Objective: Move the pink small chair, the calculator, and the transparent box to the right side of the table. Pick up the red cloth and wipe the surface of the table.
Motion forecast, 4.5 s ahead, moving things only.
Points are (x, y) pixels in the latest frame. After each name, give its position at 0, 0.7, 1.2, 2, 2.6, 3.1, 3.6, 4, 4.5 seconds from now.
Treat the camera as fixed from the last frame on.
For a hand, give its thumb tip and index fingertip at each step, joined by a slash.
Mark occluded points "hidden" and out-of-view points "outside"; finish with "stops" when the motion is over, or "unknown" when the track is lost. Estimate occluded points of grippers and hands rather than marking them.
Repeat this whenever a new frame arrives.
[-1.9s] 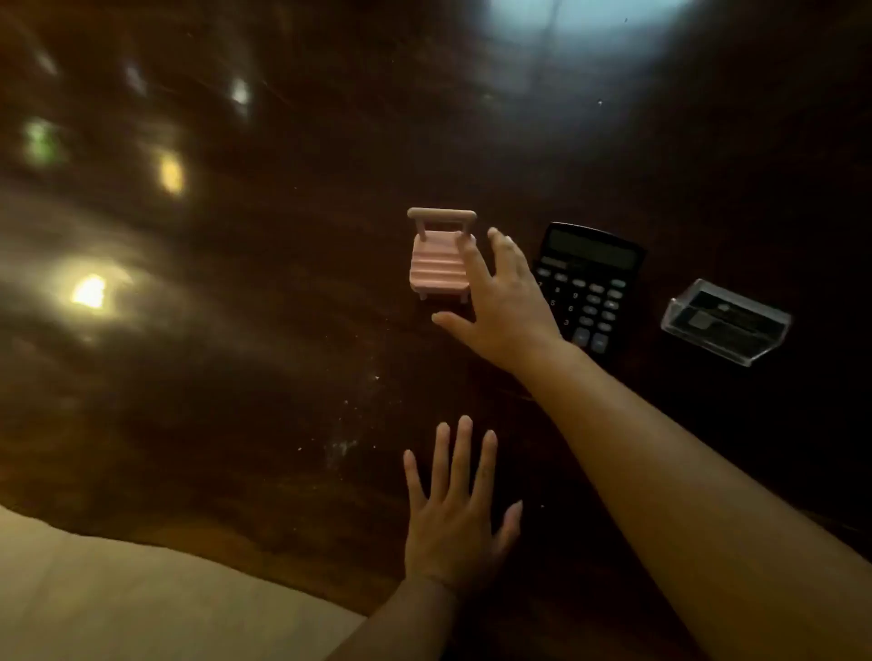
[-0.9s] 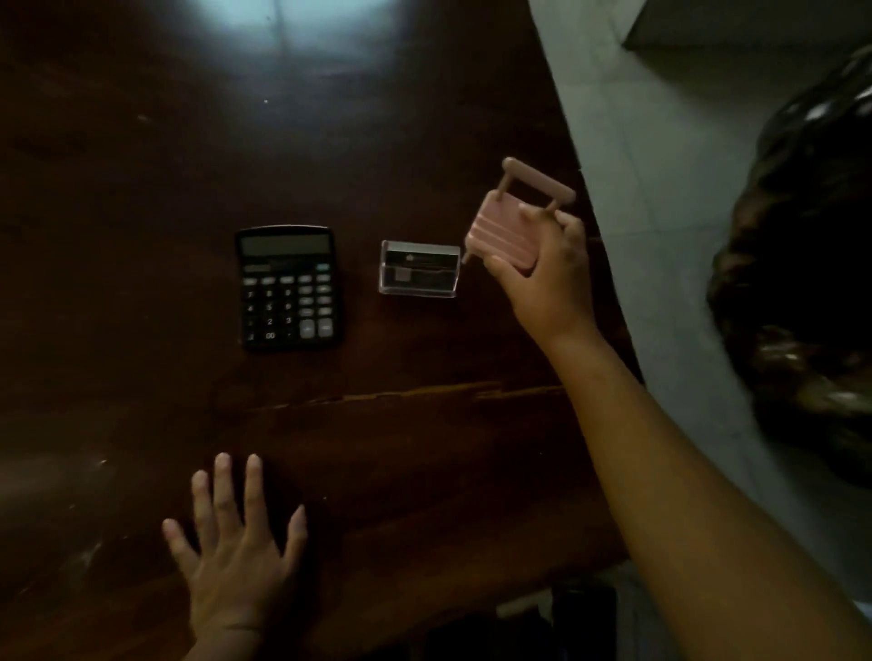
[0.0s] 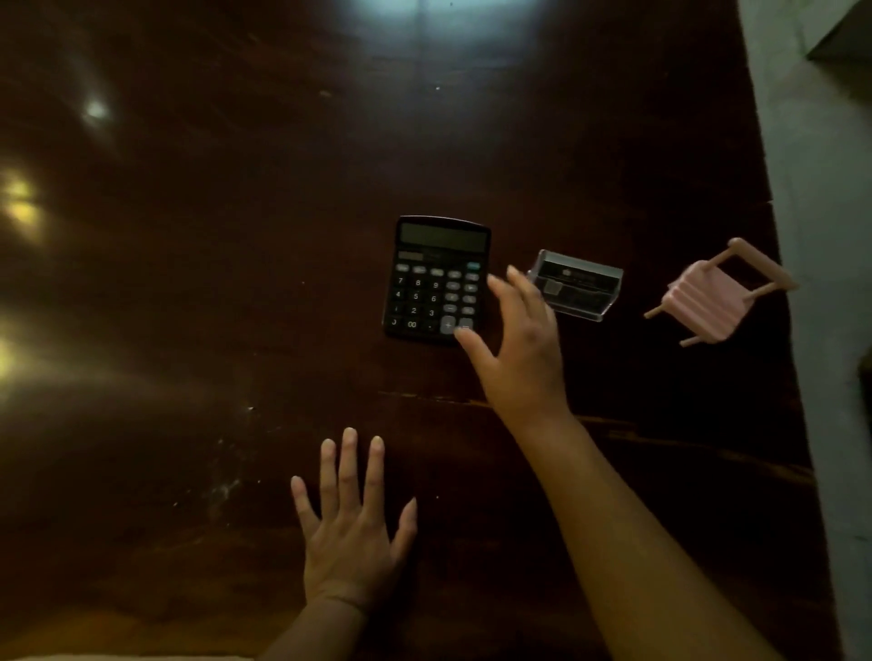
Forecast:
black calculator: (437, 279) (442, 348) (679, 426) (724, 422) stops
transparent box: (576, 285) (576, 285) (576, 285) (576, 285) (560, 282) (626, 504) (726, 542) (740, 545) (740, 545)
left hand: (412, 502)/(375, 445) (411, 506)/(377, 446) (410, 501)/(375, 441) (407, 501)/(373, 441) (412, 499)/(375, 444) (411, 500)/(374, 442) (410, 498)/(373, 440) (418, 501)/(377, 437) outside/(239, 548)
right hand: (463, 330)/(491, 276) (460, 286)/(453, 286) (749, 402)/(744, 394) (638, 362)/(670, 327) (522, 292)/(551, 246) (582, 501)/(632, 444) (685, 539)/(734, 494) (674, 567)/(780, 504) outside/(563, 632)

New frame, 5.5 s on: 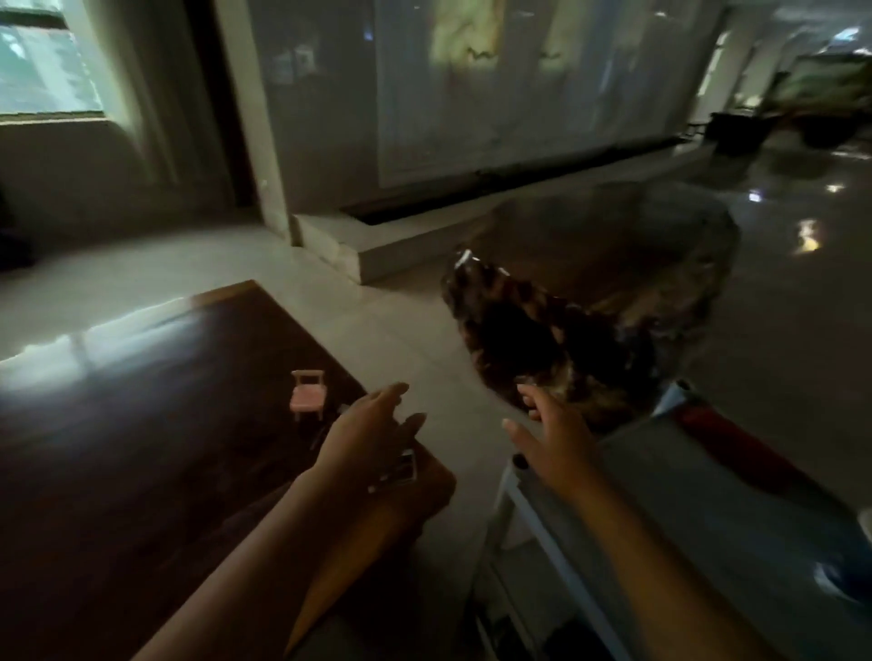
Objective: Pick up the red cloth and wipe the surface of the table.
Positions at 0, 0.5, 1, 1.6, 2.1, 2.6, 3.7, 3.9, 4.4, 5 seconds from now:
red cloth: (733, 444) (733, 444) (733, 444) (741, 443) (650, 436) (346, 548) outside outside outside outside
left hand: (436, 430)/(419, 385) (660, 412)/(644, 388) (698, 430)/(712, 409) (722, 445)/(731, 424) (641, 440)/(637, 407) (344, 580)/(317, 531) outside outside outside outside
right hand: (506, 419)/(519, 385) (720, 445)/(743, 421) (736, 458)/(776, 444) (734, 449)/(758, 435) (655, 464)/(661, 430) (370, 564)/(352, 530) (20, 557)/outside (25, 595)/(6, 552) outside outside

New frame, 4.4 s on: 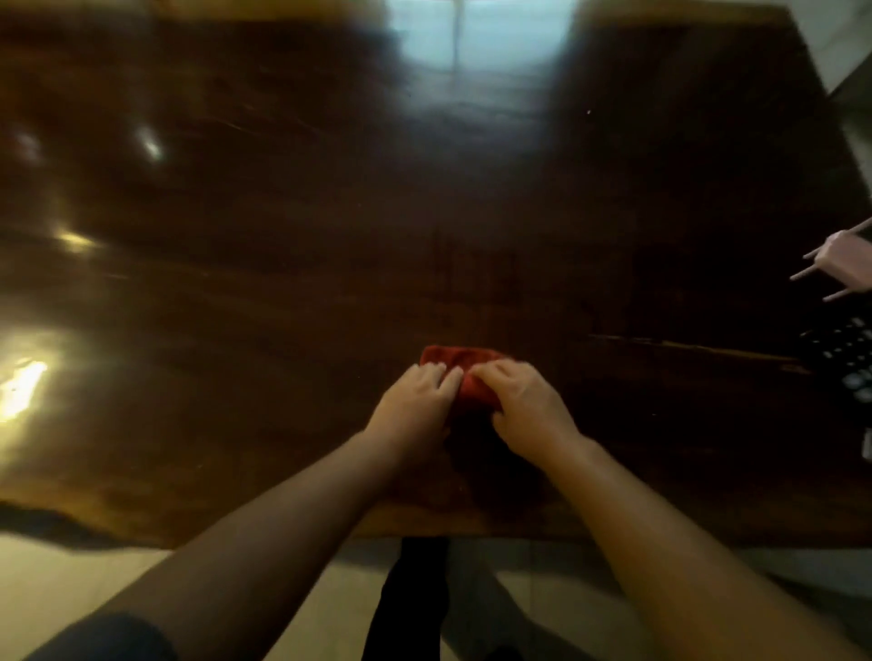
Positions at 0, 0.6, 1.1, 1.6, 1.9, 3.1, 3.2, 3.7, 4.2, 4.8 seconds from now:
red cloth: (467, 375) (496, 562) (492, 356) (569, 216) (585, 257) (704, 384) (715, 342) (730, 208) (737, 316) (771, 507)
left hand: (448, 415)/(462, 362) (492, 592)/(498, 552) (467, 376)/(481, 347) (546, 232)/(552, 206) (569, 281)/(576, 246) (683, 413)/(688, 369) (692, 372)/(698, 332) (708, 233)/(718, 203) (721, 353)/(735, 306) (751, 554)/(754, 491)
right hand: (500, 409)/(470, 369) (508, 584)/(489, 538) (518, 366)/(494, 336) (591, 228)/(578, 200) (605, 279)/(590, 247) (724, 404)/(710, 363) (735, 360)/(719, 324) (737, 226)/(727, 199) (757, 345)/(742, 305) (797, 544)/(777, 478)

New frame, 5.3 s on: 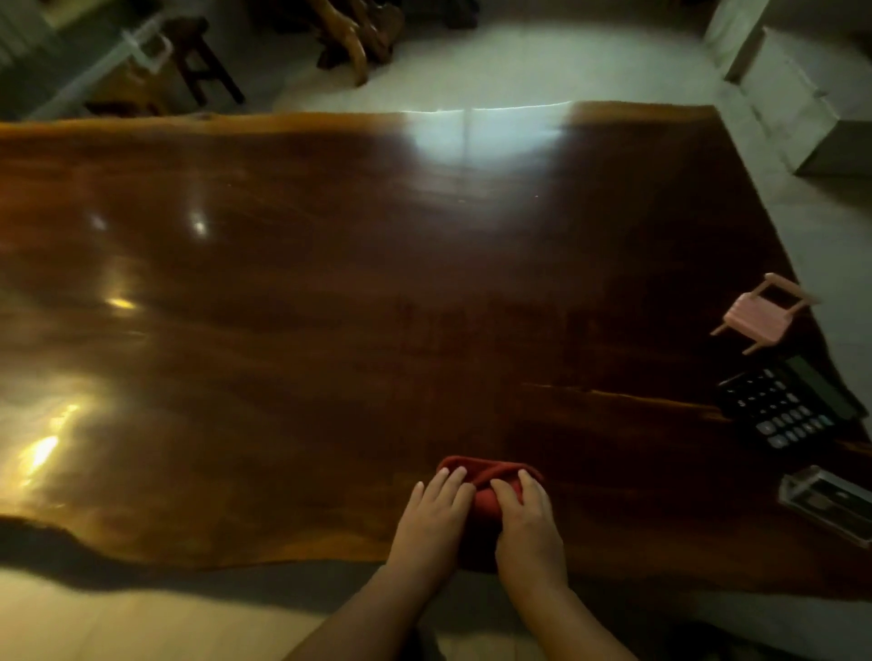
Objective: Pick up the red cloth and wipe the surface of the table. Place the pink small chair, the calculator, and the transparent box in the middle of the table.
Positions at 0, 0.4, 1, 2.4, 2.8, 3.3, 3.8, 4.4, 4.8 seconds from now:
small pink chair: (760, 315) (760, 315) (760, 315) (760, 315) (751, 314) (743, 311) (490, 290) (474, 299) (474, 299)
red cloth: (486, 491) (330, 499) (323, 503) stops
left hand: (473, 544)/(479, 481) (303, 531)/(319, 479) (497, 395)/(474, 368) (595, 371)/(573, 344) (541, 426)/(512, 390) (537, 441)/(510, 403) (539, 447)/(509, 404) (538, 440)/(511, 402) (535, 434)/(510, 397)
right hand: (498, 519)/(496, 472) (344, 535)/(343, 475) (554, 397)/(556, 375) (714, 352)/(722, 321) (747, 314)/(779, 274) (729, 332)/(758, 265) (493, 316)/(486, 248) (547, 321)/(568, 259) (761, 377)/(811, 339)

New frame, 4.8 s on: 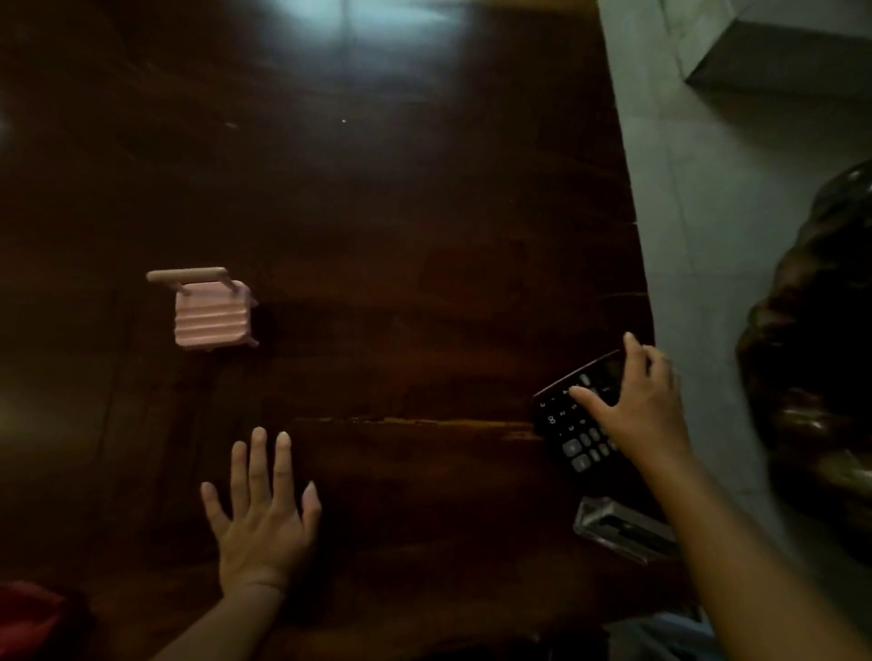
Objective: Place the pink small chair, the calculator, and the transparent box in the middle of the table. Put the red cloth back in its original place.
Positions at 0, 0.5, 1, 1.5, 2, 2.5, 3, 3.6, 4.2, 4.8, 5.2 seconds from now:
black calculator: (593, 413) (519, 377) (371, 312) stops
transparent box: (624, 530) (624, 530) (624, 530) (624, 530) (612, 523) (529, 380) (486, 307) (497, 311) stops
red cloth: (30, 619) (30, 619) (30, 619) (30, 619) (30, 619) (30, 619) (30, 619) (30, 619) (30, 619) (30, 619) (49, 607)
left hand: (309, 486)/(280, 437) (308, 488)/(277, 440) (310, 492)/(281, 441) (312, 489)/(284, 438) (310, 485)/(281, 437) (309, 486)/(278, 438) (312, 486)/(281, 437) (267, 530)/(260, 531) outside outside outside
right hand: (575, 387)/(631, 338) (536, 327)/(525, 315) (357, 261)/(347, 249) (493, 377)/(507, 333) (605, 549)/(620, 491) (531, 398)/(531, 368) (493, 333)/(484, 275) (424, 584)/(429, 528) outside outside outside

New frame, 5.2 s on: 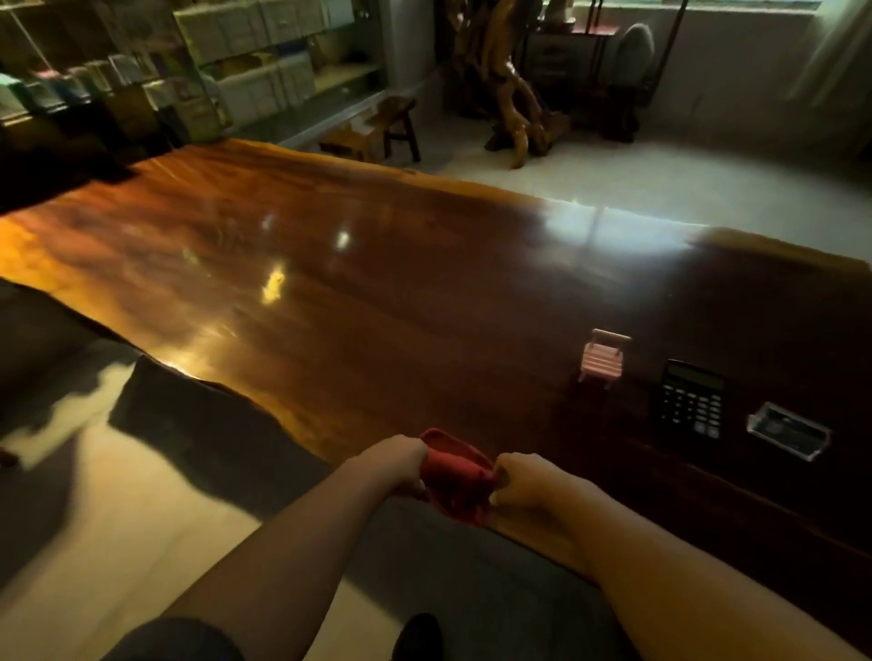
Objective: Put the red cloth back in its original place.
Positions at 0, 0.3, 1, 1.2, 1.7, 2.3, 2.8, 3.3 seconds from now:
red cloth: (456, 476) (446, 476) (454, 540) (500, 573) outside hidden hidden hidden
left hand: (423, 487)/(424, 466) (401, 462)/(409, 449) (432, 513)/(452, 492) (494, 556)/(504, 547) outside unknown
right hand: (491, 501)/(490, 483) (452, 467)/(456, 452) (454, 529)/(460, 496) (506, 564)/(515, 551) outside unknown

